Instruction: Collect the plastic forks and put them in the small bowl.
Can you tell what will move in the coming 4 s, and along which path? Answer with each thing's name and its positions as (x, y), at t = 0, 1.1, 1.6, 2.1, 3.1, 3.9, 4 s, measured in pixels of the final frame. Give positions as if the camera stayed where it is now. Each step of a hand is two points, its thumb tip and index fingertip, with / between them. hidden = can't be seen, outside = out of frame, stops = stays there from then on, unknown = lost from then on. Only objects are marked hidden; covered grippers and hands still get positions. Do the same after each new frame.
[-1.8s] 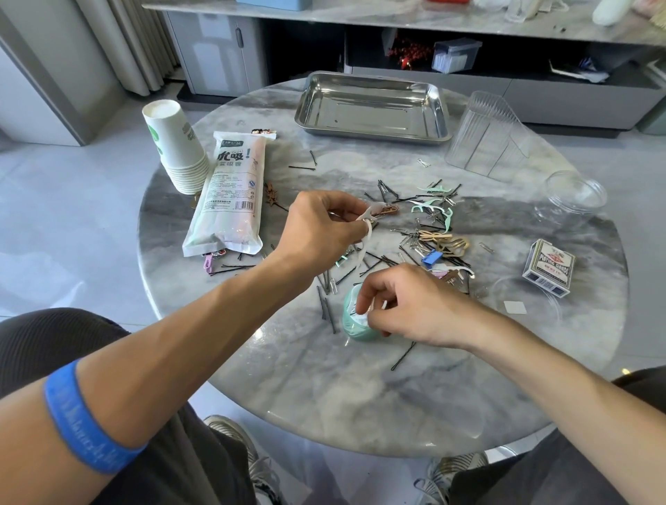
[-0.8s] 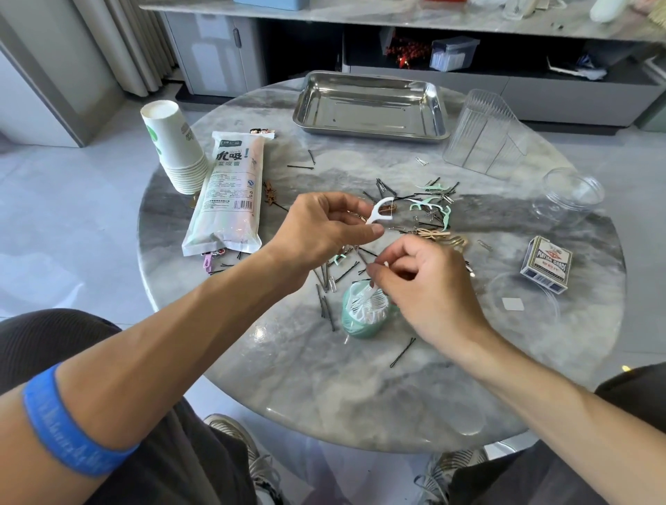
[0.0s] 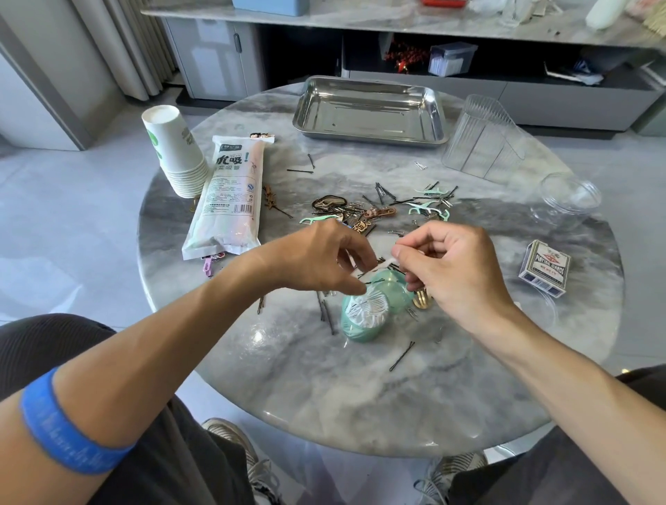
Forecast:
mint green floss pick: (427, 209) (427, 209) hidden hidden (412, 168) (352, 236) (352, 248)
mint green floss pick: (435, 192) (435, 192) (435, 192) (441, 184) (452, 169) (428, 269) (419, 282)
left hand: (362, 290)/(371, 269) (351, 232)/(355, 238) (416, 203)/(423, 196) (411, 214)/(414, 210) (397, 179)/(406, 174) (360, 254)/(359, 252) (360, 263)/(360, 259)
right hand: (396, 250)/(398, 255) (447, 227)/(444, 233) (437, 224)/(441, 222) (439, 186)/(437, 183) (439, 180)/(435, 175) (389, 271)/(397, 292) (382, 286)/(392, 307)

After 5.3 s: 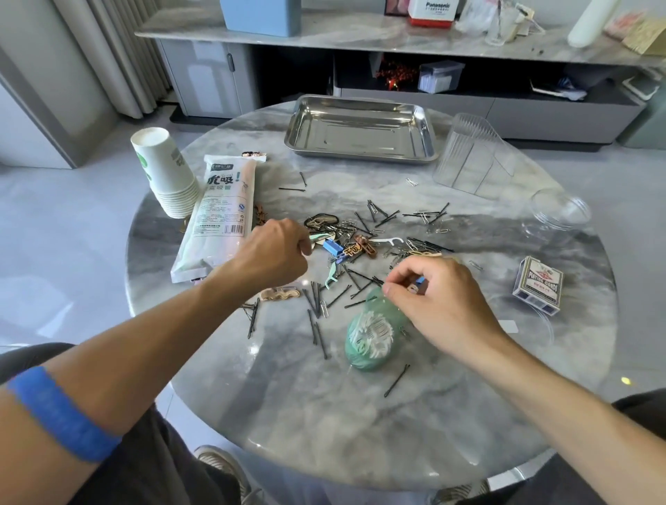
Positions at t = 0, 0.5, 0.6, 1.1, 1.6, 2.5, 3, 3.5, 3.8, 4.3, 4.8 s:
mint green floss pick: (319, 238) (320, 228) (320, 231) (324, 206) (332, 267) (350, 294) hidden hidden hidden hidden hidden
white floss pick: (388, 241) (386, 240) (385, 240) (386, 212) hidden hidden hidden hidden hidden hidden hidden
mint green floss pick: (332, 274) (332, 274) (332, 274) (332, 274) (332, 274) (332, 274) (332, 274) (332, 274) (342, 263) (369, 251) (362, 292)
white floss pick: (449, 284) (449, 284) (449, 284) (449, 284) (449, 284) (449, 284) (449, 284) (449, 284) (449, 284) (443, 282) (436, 280)
left hand: (292, 248)/(311, 252) (308, 239)/(310, 236) (309, 238)/(311, 236) (324, 219)/(312, 235) (344, 280)/(343, 277) (357, 293)/(354, 288) (371, 304)/(358, 296) (333, 279)/(320, 277) (329, 274)/(328, 273) (356, 255)/(358, 258) (353, 291)/(362, 291)
right hand: (382, 287)/(386, 292) (387, 246)/(391, 241) (388, 247)/(392, 244) (387, 227)/(386, 226) (370, 302)/(373, 318) (366, 317)/(372, 321) (383, 298)/(382, 304) (405, 266)/(398, 270) (443, 240)/(433, 234) (447, 291)/(448, 281) (444, 292)/(448, 280)

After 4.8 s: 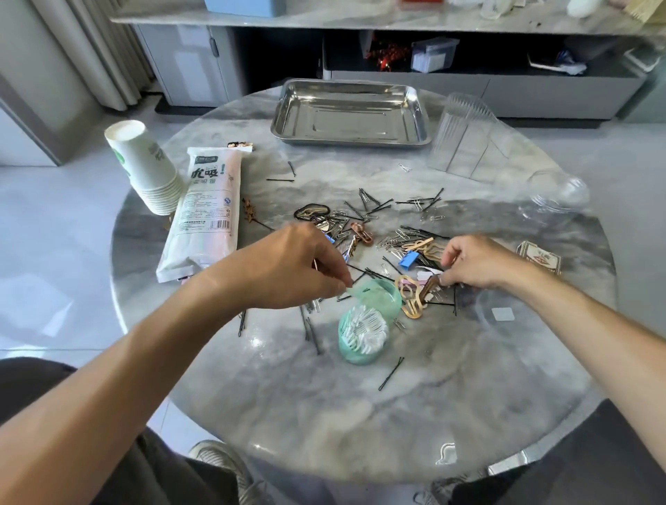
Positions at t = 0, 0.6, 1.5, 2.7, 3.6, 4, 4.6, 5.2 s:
white floss pick: (431, 271) (445, 270) (396, 286) hidden hidden hidden hidden hidden
gold hair clip: (409, 297) (409, 297) (409, 297) hidden (445, 229) (431, 224) stops
left hand: (342, 288)/(352, 288) (337, 317)/(345, 317) (350, 329)/(343, 321) (361, 336)/(349, 318) (358, 263)/(355, 268) (377, 294)/(371, 285) (368, 263)/(368, 250) (367, 277)/(375, 273)
right hand: (439, 282)/(443, 271) (439, 271)/(444, 270) (392, 279)/(392, 278) (381, 298)/(396, 302) (448, 237)/(450, 236) (452, 267)/(451, 251) (464, 296)/(455, 258) (500, 330)/(503, 336)

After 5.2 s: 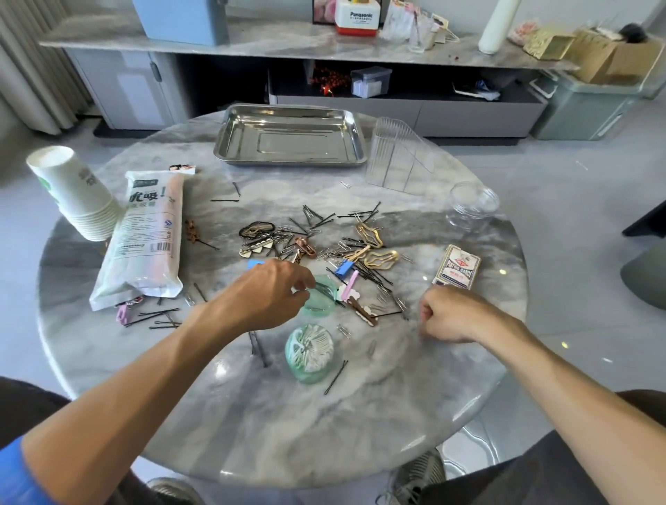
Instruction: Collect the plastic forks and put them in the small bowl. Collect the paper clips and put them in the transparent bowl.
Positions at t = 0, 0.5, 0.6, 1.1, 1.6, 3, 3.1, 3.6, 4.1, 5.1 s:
green floss pick container: (310, 353) (310, 353) (310, 353) (310, 353) (310, 353) (290, 279) (287, 268) (308, 242) (430, 171) (408, 204)
green container lid: (319, 297) (319, 297) (304, 296) (314, 264) (325, 273) (299, 268) (295, 247) (324, 221) (443, 156) (414, 191)
transparent round bowl: (471, 205) (471, 205) (471, 205) (471, 205) (471, 205) (471, 205) (471, 205) (471, 205) (466, 199) (449, 181)
left hand: (306, 287)/(316, 283) (281, 299)/(306, 284) (293, 312)/(312, 297) (319, 276)/(318, 278) (294, 386)/(307, 312) (284, 238)/(284, 257) (280, 228)/(285, 241) (293, 215)/(317, 223) (310, 221)/(328, 230) (294, 231)/(302, 240)
right hand: (430, 325)/(433, 330) (384, 278)/(372, 285) (387, 282)/(379, 291) (308, 298)/(308, 252) (312, 277)/(315, 266) (288, 270)/(290, 244) (302, 245)/(299, 219) (310, 239)/(314, 198) (422, 170)/(454, 151) (442, 209)/(439, 205)

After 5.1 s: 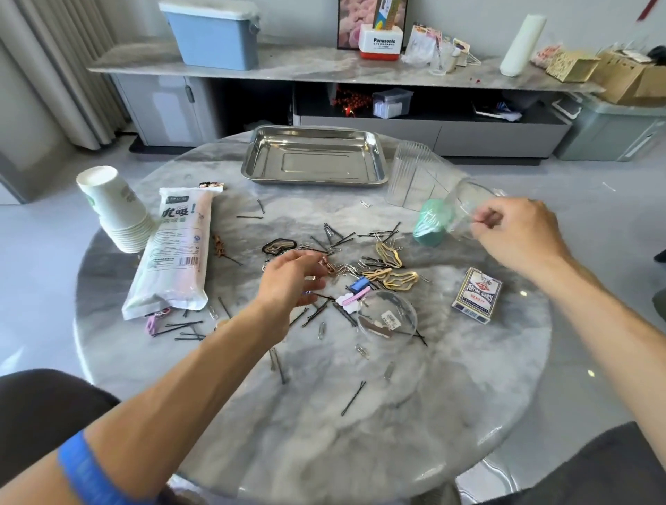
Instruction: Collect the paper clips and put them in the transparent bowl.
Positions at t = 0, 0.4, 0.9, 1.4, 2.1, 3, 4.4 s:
transparent round bowl: (473, 208) (322, 349) (330, 402) (323, 405) stops
black bobby pin: (353, 398) (353, 398) (353, 398) (353, 398) (350, 403) hidden (378, 367)
silver paper clip: (389, 371) (386, 368) (382, 365) (378, 363) hidden hidden hidden
silver paper clip: (362, 351) (362, 351) (362, 351) (362, 351) hidden hidden (344, 345)
left hand: (318, 253)/(325, 261) (298, 348)/(310, 334) (305, 394)/(322, 372) (276, 332)/(286, 326) (284, 337)/(287, 330) (276, 346)/(285, 338) (323, 329)/(324, 327)
right hand: (465, 235)/(462, 231) (367, 365)/(355, 358) (391, 367)/(376, 361) (387, 368)/(379, 358) (353, 393)/(352, 386) (355, 351)/(345, 342) (346, 357)/(343, 336)

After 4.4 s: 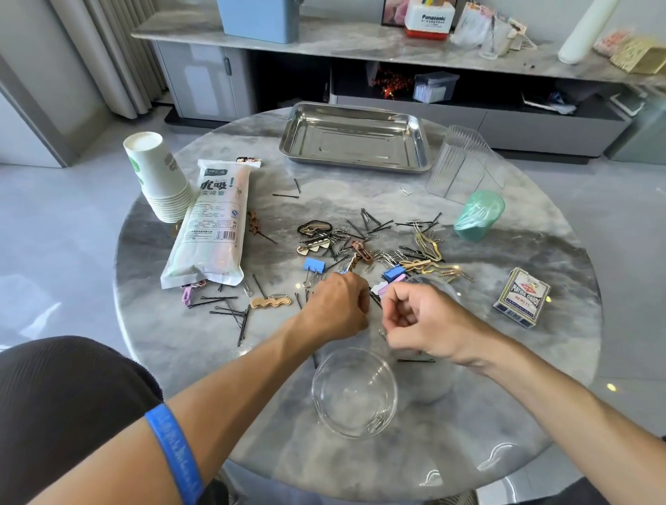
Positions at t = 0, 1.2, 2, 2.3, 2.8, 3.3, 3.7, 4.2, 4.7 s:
packet of drinking straws: (210, 224) (210, 224) (210, 224) (210, 224) (210, 224) (219, 212) (245, 211) stops
left hand: (358, 315)/(361, 313) (236, 290)/(243, 293) (251, 295)/(256, 295) (260, 299)/(272, 303) (289, 300)/(285, 293) (241, 249)/(247, 241) (241, 253)/(243, 251) (195, 256)/(192, 254) (208, 278)/(217, 280)
right hand: (386, 347)/(385, 325) (274, 294)/(274, 293) (320, 326)/(322, 323) (331, 356)/(334, 352) (332, 299)/(334, 298) (324, 280)/(312, 271) (316, 281)/(313, 281) (320, 284)/(312, 283) (325, 270)/(315, 267)

